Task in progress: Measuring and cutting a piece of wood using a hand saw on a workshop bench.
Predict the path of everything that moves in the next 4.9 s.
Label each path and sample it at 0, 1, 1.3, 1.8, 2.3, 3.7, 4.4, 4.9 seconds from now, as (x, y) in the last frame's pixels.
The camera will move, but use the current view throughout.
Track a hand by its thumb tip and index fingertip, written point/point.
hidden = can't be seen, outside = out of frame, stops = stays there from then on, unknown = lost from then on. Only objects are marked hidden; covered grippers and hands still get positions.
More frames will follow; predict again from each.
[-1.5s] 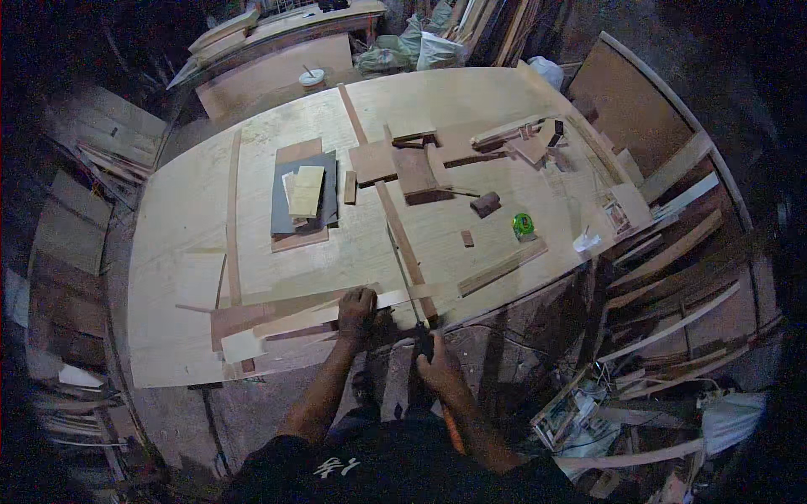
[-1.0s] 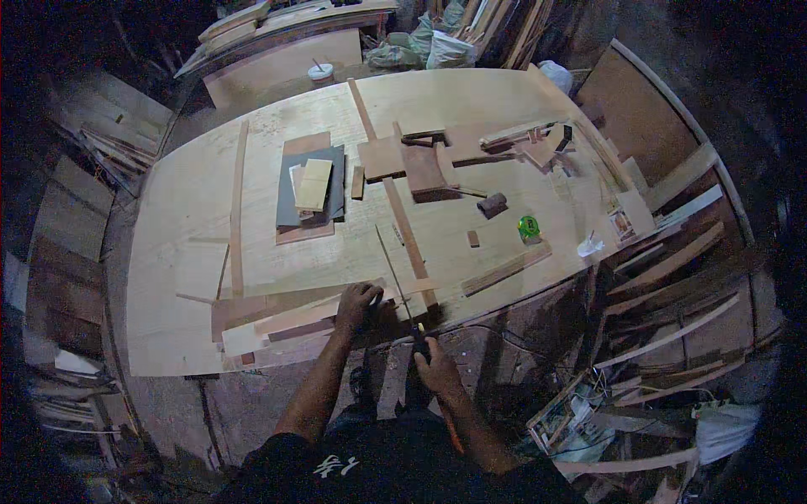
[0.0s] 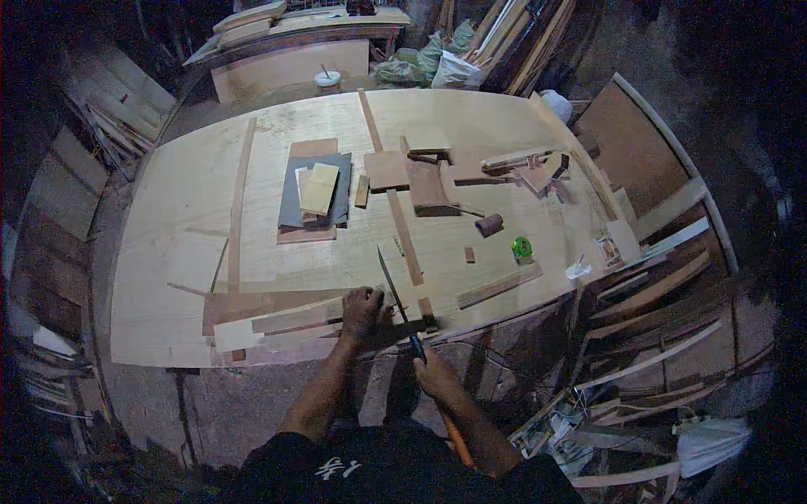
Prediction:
left hand: (385, 308)/(379, 294) (377, 306)/(370, 286) (377, 303)/(370, 288) (379, 308)/(368, 292) (373, 303)/(368, 293) (372, 298)/(369, 293) stops
right hand: (417, 363)/(423, 354) (422, 363)/(428, 354) (425, 363)/(433, 353) (432, 372)/(440, 358) (427, 361)/(433, 355) (417, 347)/(424, 344) (412, 362)/(420, 357) (401, 364)/(412, 356)

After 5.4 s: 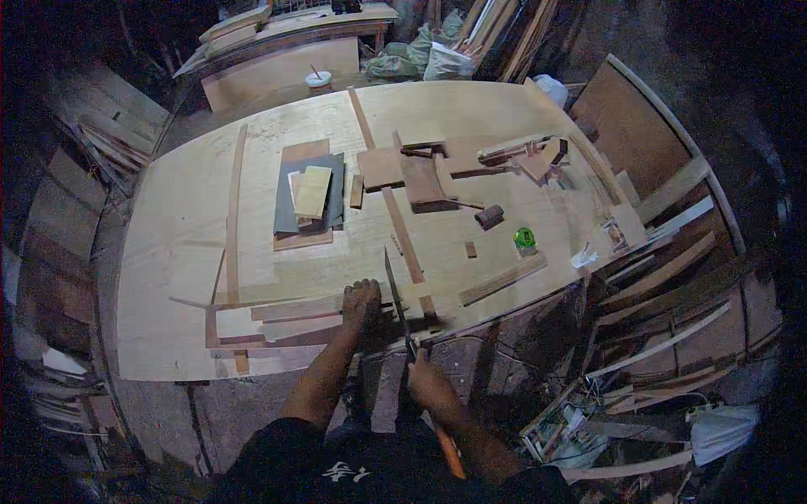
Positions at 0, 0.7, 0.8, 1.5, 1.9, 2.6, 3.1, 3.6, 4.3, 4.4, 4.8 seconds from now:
hand saw with orange handle: (411, 345) (411, 334) (411, 327) (411, 324) (410, 331) (413, 340) (414, 341) (417, 342) (414, 346) (414, 336) (418, 347)
left hand: (376, 297)/(373, 289) (381, 299)/(379, 287) (381, 298)/(379, 288) (386, 306)/(383, 286) (388, 306)/(384, 291) (391, 309)/(384, 287) (383, 299)/(380, 289) (383, 298)/(379, 291) (384, 301)/(377, 290) (388, 306)/(379, 291) (394, 314)/(381, 288)
right hand: (407, 368)/(419, 360) (407, 356)/(419, 345) (408, 348)/(418, 341) (409, 340)/(420, 336) (408, 350)/(424, 338) (412, 364)/(426, 354) (413, 364)/(429, 353) (413, 368)/(428, 356) (416, 370)/(428, 353) (416, 366)/(426, 349) (424, 378)/(431, 380)

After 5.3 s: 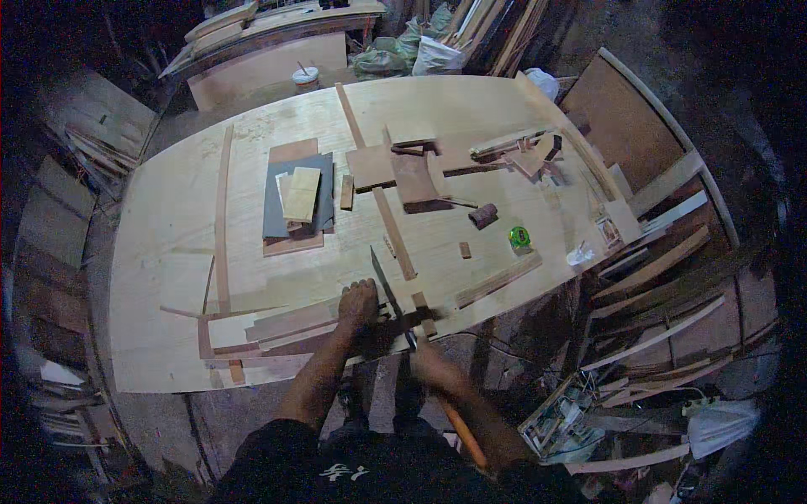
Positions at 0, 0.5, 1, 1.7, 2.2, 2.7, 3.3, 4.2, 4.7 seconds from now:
hand saw with orange handle: (410, 339) (410, 350) (400, 342) (408, 338) (398, 335) (395, 335) (404, 333) (410, 353) (406, 360)
left hand: (373, 302)/(366, 292) (374, 298)/(366, 287) (366, 294)/(362, 285) (375, 297)/(364, 285) (373, 298)/(364, 285) (369, 291)/(364, 286) (370, 285)/(366, 281) (362, 301)/(358, 296) (368, 308)/(363, 299)
right hand: (415, 366)/(423, 352) (424, 378)/(426, 375) (403, 364)/(410, 359) (409, 350)/(415, 346) (399, 350)/(407, 341) (401, 352)/(410, 338) (403, 351)/(413, 341) (417, 371)/(423, 359) (404, 387)/(419, 379)

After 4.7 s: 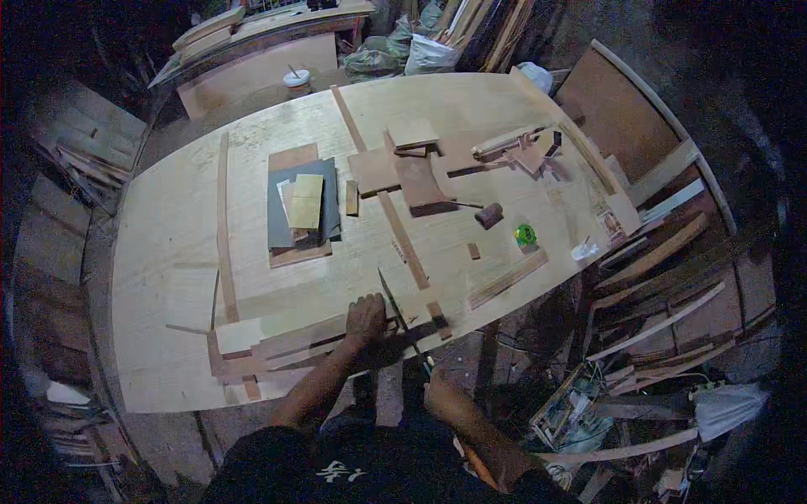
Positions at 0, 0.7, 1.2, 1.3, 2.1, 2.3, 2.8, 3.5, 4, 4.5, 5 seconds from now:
hand saw with orange handle: (425, 363) (413, 356) (415, 363) (418, 363) (418, 361) (414, 365) (429, 376) (425, 370) (430, 362) (426, 359) (417, 337)
right hand: (424, 390)/(439, 381) (412, 379)/(424, 359) (417, 389)/(432, 376) (415, 389)/(431, 374) (419, 382)/(431, 370) (417, 394)/(419, 379) (426, 398)/(436, 383) (431, 400)/(433, 389) (436, 380)/(439, 374) (429, 379)/(437, 375) (416, 362)/(422, 356)

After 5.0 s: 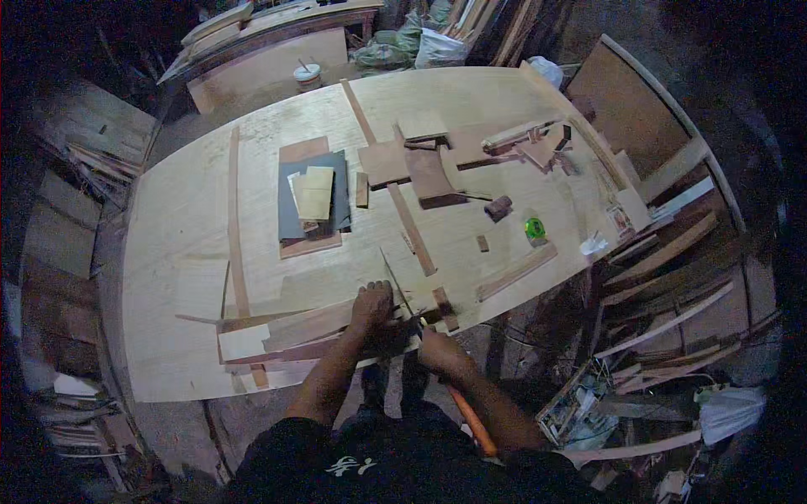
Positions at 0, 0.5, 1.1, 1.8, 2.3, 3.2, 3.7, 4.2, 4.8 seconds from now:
right hand: (423, 352)/(429, 347) (434, 368)/(440, 358) (427, 353)/(430, 351) (418, 340)/(426, 328) (419, 346)/(430, 337) (426, 350)/(434, 336) (426, 341)/(433, 333) (435, 350)/(444, 344) (446, 348)/(449, 341)

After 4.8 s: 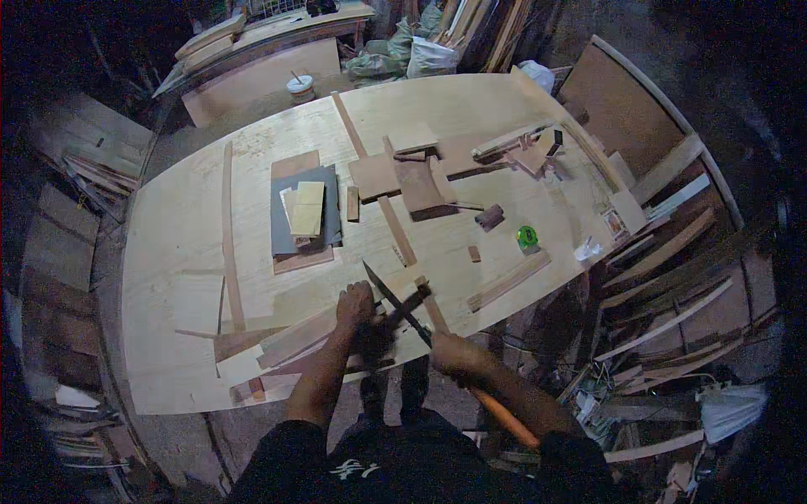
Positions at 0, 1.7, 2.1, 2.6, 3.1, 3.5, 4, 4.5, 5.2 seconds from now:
hand saw with orange handle: (429, 339) (441, 359) (434, 360) (428, 366) (470, 377) (479, 366) (458, 361) (420, 346) (407, 341)
left hand: (372, 301)/(368, 294) (380, 309)/(377, 303) (380, 309)/(376, 304) (374, 309)/(369, 299) (384, 309)/(372, 295) (383, 315)/(374, 304) (391, 324)/(374, 305) (384, 327)/(367, 299) (386, 333)/(371, 307)
right hand: (440, 360)/(443, 353) (437, 374)/(449, 374) (441, 381)/(449, 381) (436, 381)/(444, 375) (466, 397)/(476, 390) (477, 389)/(489, 378) (459, 383)/(467, 367) (422, 364)/(431, 357) (404, 354)/(414, 346)

